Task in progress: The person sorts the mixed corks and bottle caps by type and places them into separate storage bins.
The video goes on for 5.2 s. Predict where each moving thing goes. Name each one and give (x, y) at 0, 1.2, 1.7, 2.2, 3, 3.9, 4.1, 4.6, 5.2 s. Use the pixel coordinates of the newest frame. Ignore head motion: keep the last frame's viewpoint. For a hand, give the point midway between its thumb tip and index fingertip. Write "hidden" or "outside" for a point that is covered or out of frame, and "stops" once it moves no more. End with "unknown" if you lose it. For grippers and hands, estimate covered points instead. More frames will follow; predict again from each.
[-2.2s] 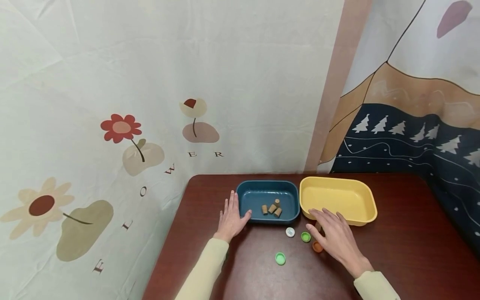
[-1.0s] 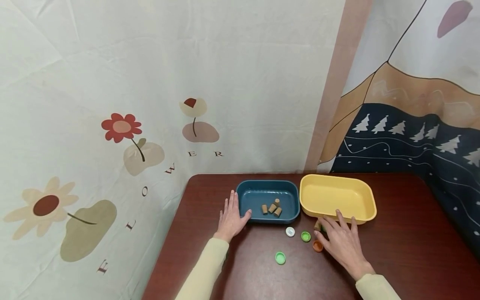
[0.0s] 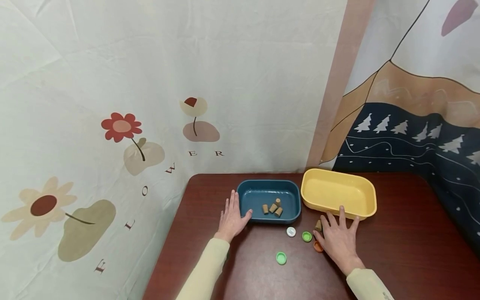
brown cork: (319, 225) (319, 225) (318, 225) (312, 219) (301, 210) (287, 204) (286, 203) (286, 205) (283, 206)
right hand: (313, 226) (314, 227) (312, 227) (307, 222) (294, 212) (281, 205) (280, 205) (280, 206) (288, 199)

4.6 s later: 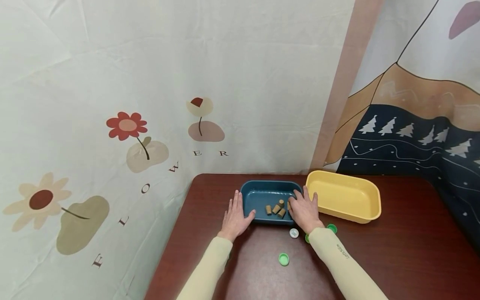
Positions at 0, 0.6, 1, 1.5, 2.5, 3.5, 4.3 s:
yellow plastic bin: (343, 197) (343, 197) (343, 197) (343, 197) (342, 198) (332, 201) (333, 202)
right hand: (283, 207) (291, 200) (308, 202) (346, 200) (365, 197) (355, 199) (356, 199)

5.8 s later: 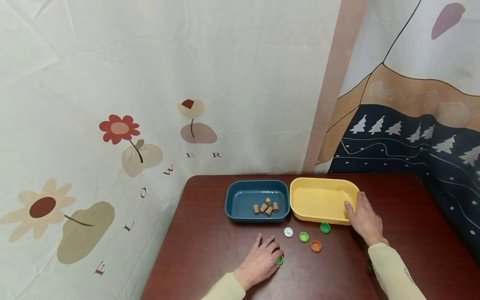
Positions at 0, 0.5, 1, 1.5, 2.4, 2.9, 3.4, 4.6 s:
mint green bottle cap: (279, 259) (281, 254) (288, 236) (302, 216) (312, 201) (313, 204) (313, 213) (313, 213)
left hand: (274, 261) (277, 255) (284, 237) (299, 217) (308, 201) (308, 204) (302, 197) (266, 209)

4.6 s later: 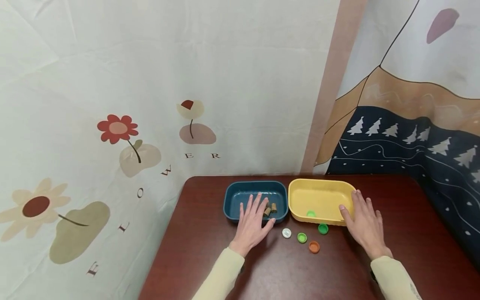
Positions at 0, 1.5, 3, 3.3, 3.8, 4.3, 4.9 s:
orange bottle cap: (314, 247) (314, 247) (315, 245) (316, 244) (319, 239) (316, 232) (323, 212)
left hand: (265, 210) (261, 231) (276, 230) (284, 227) (292, 222) stops
right hand: (342, 199) (300, 242) (308, 248) (309, 246) (312, 241) (310, 234) (317, 215)

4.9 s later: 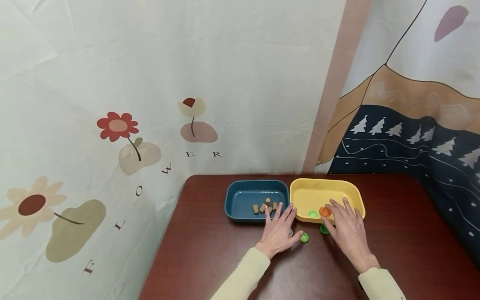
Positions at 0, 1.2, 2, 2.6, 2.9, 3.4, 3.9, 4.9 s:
orange bottle cap: (325, 212) (320, 200) stops
right hand: (319, 215) (314, 200) (318, 198) (322, 208) (329, 215) (337, 225) (330, 227) (324, 229)

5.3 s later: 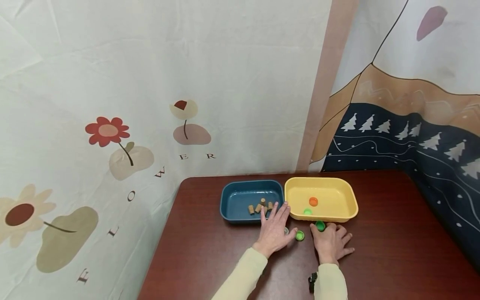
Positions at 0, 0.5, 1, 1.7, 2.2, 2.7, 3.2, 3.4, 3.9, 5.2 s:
dark green bottle cap: (319, 226) (321, 228) (326, 232) (343, 224) (335, 207) (329, 200) (325, 198) (325, 198) (324, 201) (323, 204)
right hand: (314, 228) (317, 230) (321, 233) (340, 224) (331, 208) (325, 201) (321, 200) (321, 200) (319, 202) (310, 212)

